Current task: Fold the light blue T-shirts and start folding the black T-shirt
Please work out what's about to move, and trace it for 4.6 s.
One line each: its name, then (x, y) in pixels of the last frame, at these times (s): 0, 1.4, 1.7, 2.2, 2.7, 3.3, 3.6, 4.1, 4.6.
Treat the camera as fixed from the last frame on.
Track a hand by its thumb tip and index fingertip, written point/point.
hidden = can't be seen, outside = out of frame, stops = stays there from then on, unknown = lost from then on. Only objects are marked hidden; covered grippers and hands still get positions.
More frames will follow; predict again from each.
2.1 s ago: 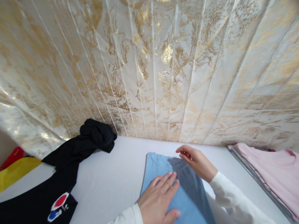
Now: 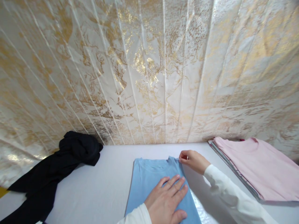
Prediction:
left hand: (189, 218)/(189, 188) (153, 214)/(151, 184) (153, 216)/(149, 182) (150, 222)/(145, 185) (151, 218)/(145, 183) (151, 183)/(144, 164) (156, 183)/(147, 163) (142, 195)/(138, 174) (144, 207)/(144, 183)
right hand: (180, 159)/(180, 162) (140, 159)/(139, 158) (138, 159)/(139, 159) (136, 159)/(140, 159) (138, 158)/(136, 159) (165, 171)/(162, 159) (158, 186)/(163, 164) (157, 185)/(163, 163) (164, 211)/(163, 182)

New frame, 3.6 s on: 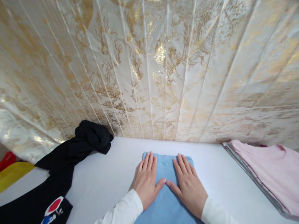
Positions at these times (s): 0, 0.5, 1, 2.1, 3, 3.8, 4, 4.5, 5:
left hand: (165, 178)/(156, 157) (151, 187)/(147, 167) (153, 199)/(153, 176) outside/(164, 206) outside/(188, 196) (170, 202)/(170, 175) (165, 196)/(164, 171) (162, 195)/(159, 170) (159, 196)/(158, 171)
right hand: (167, 180)/(172, 160) (166, 179)/(173, 159) (174, 206)/(172, 178) outside/(170, 208) (203, 194)/(205, 200) (173, 210)/(171, 180) (174, 209)/(172, 179) (173, 186)/(174, 165) (174, 186)/(174, 165)

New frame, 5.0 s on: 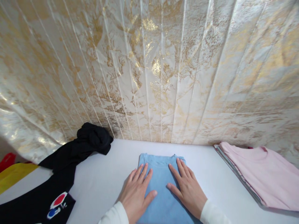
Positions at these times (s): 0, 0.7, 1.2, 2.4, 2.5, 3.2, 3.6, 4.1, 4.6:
left hand: (155, 192)/(154, 170) (194, 209)/(192, 182) unknown
right hand: (169, 183)/(170, 165) (184, 158)/(182, 159) (183, 156)/(183, 160) (184, 155)/(182, 157) (182, 156)/(179, 157) (174, 164)/(168, 159) (163, 185)/(160, 166) (159, 194)/(157, 170) (166, 179)/(171, 160)

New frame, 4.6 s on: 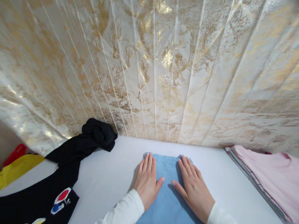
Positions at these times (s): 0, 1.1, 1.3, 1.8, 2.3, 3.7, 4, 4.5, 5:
left hand: (162, 178)/(155, 159) (159, 201)/(163, 178) (143, 210)/(154, 192) (138, 215)/(154, 205) (141, 208)/(152, 208) (151, 222)/(159, 203) outside/(160, 201) (166, 222)/(176, 208) (167, 222)/(176, 207)
right hand: (172, 181)/(177, 161) (173, 207)/(172, 180) (187, 223)/(176, 195) outside/(177, 203) outside/(183, 204) outside/(185, 203) outside/(198, 193) outside/(183, 221) outside/(177, 210)

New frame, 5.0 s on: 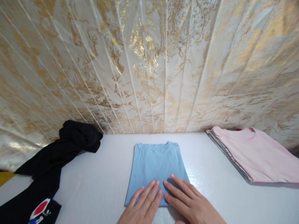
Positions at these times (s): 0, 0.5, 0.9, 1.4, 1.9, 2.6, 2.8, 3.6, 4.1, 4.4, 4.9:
left hand: (153, 208)/(162, 193) (156, 206)/(164, 191) (161, 212)/(166, 194) (155, 204)/(159, 179) (183, 214)/(185, 193) (190, 210)/(194, 201) (193, 210)/(196, 201) (191, 205)/(193, 197) (191, 206)/(193, 196) (193, 207)/(194, 197) (192, 203)/(193, 195)
right hand: outside/(162, 195) (178, 210)/(167, 193) (180, 199)/(171, 183) (177, 150)/(175, 145) (179, 148)/(176, 144) (176, 143)/(176, 144) (178, 142)/(176, 142) (180, 142)/(179, 142) (177, 143)/(175, 144) stops

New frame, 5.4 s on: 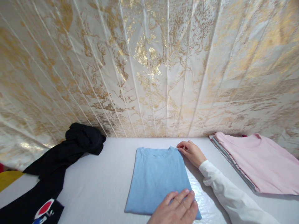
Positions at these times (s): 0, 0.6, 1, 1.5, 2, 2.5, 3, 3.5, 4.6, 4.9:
left hand: (192, 214)/(195, 204) (185, 210)/(188, 194) (178, 209)/(180, 187) (151, 192)/(149, 169) (150, 210)/(150, 178) (150, 210)/(148, 178) (151, 211)/(148, 178) (148, 180)/(142, 157) (187, 194)/(189, 176) (185, 195)/(189, 177)
right hand: (179, 148)/(178, 148) (175, 150)/(170, 147) (171, 155)/(165, 149) (161, 196)/(156, 172) (141, 148)/(140, 147) (140, 148)/(143, 151) (139, 149)/(141, 149) (153, 194)/(147, 170) (180, 152)/(176, 150) (181, 151)/(178, 152)

